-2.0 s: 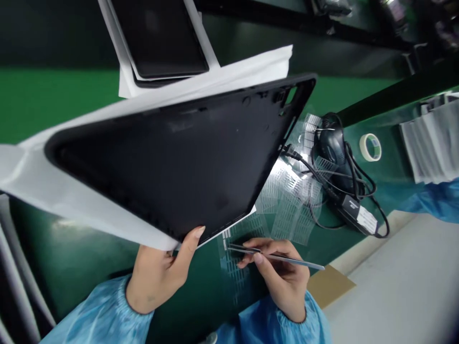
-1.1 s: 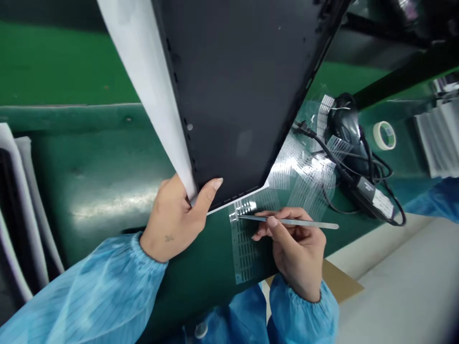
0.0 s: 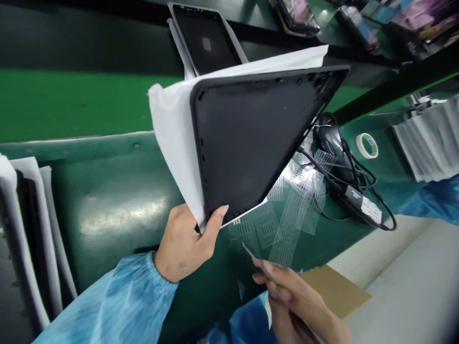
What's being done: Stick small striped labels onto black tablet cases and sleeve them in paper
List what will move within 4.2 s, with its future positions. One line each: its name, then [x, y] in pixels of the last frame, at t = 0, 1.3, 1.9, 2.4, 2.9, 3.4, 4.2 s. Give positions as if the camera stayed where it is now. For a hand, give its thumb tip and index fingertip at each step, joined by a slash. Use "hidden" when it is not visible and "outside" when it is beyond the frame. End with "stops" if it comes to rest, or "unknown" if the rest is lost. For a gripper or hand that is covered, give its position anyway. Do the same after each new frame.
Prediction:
black tablet case with white paper: [247, 134] [187, 189] [193, 186] [210, 180] [222, 185] [233, 181] [236, 169]
metal tweezers: [276, 285] [296, 242] [295, 242] [285, 252] [280, 255] [290, 245] [292, 238]
left hand: [222, 212]/[202, 240] [233, 235]/[230, 218] [230, 220]/[225, 199] [219, 233]/[226, 230] [219, 232]/[229, 224] [231, 227]/[237, 226] [228, 220]/[234, 214]
right hand: [268, 283]/[276, 283] [275, 221]/[279, 227] [275, 221]/[278, 228] [264, 237]/[269, 238] [264, 241]/[258, 237] [272, 234]/[274, 231] [274, 227]/[274, 226]

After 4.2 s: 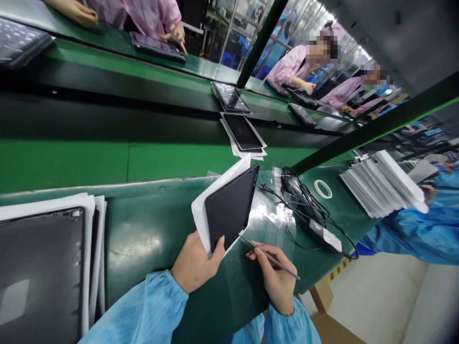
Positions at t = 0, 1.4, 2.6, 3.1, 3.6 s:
black tablet case with white paper: [229, 204] [240, 193] [193, 155] [211, 168] [225, 167]
metal tweezers: [271, 258] [270, 245] [266, 238] [273, 243] [262, 237]
left hand: [225, 239]/[228, 236] [224, 211]/[226, 209] [224, 216]/[227, 209] [223, 226]/[218, 219] [227, 224]/[226, 220]
right hand: [258, 249]/[259, 249] [254, 247]/[259, 244] [253, 239]/[256, 238] [262, 243]/[268, 242] [247, 235]/[255, 236]

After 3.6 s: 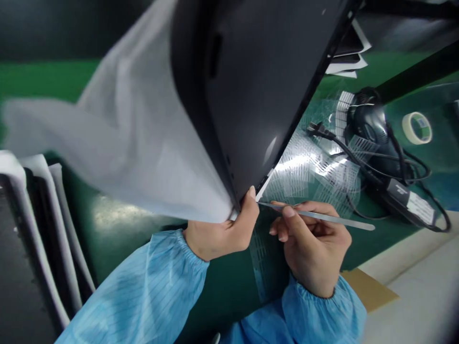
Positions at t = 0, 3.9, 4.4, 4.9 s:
black tablet case with white paper: [247, 91] [154, 188] stops
black tablet case with white paper: [18, 277] outside [87, 233] [194, 174]
metal tweezers: [316, 215] hidden hidden [355, 221]

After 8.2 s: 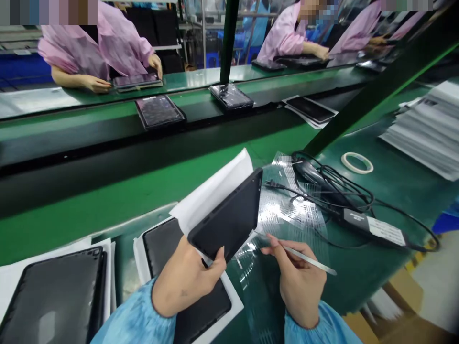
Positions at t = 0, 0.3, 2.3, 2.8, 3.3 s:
black tablet case with white paper: [226, 212] [213, 215] [233, 205] [235, 206] hidden
metal tweezers: [298, 254] [296, 254] [287, 267] [282, 273] [280, 268]
left hand: [223, 247]/[225, 245] [213, 259]/[220, 255] [216, 251]/[224, 253] [215, 250]/[224, 257] unknown
right hand: [272, 241]/[277, 243] [271, 241]/[277, 244] [266, 263]/[273, 263] [260, 272]/[265, 271] [260, 268]/[264, 267]

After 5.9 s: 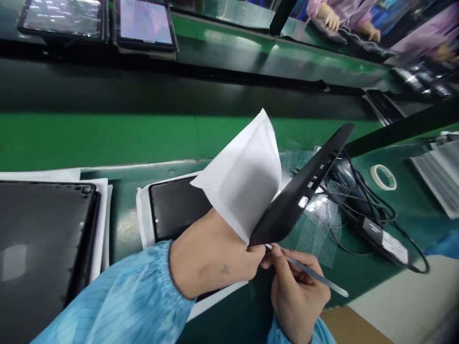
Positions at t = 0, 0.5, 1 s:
black tablet case with white paper: hidden [273, 192] [249, 184]
metal tweezers: [307, 270] [305, 273] [295, 270]
right hand: [272, 250]/[281, 256] [269, 254]/[278, 258] [268, 255]/[271, 257]

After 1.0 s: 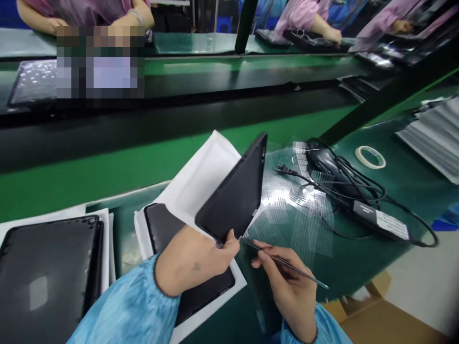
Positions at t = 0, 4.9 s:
black tablet case with white paper: [226, 191] [177, 219]
black tablet case with white paper: [47, 282] [233, 172]
metal tweezers: [285, 264] [306, 225]
left hand: [223, 239]/[235, 236] [233, 217]/[241, 214]
right hand: [261, 253]/[263, 254] [281, 210]/[285, 214]

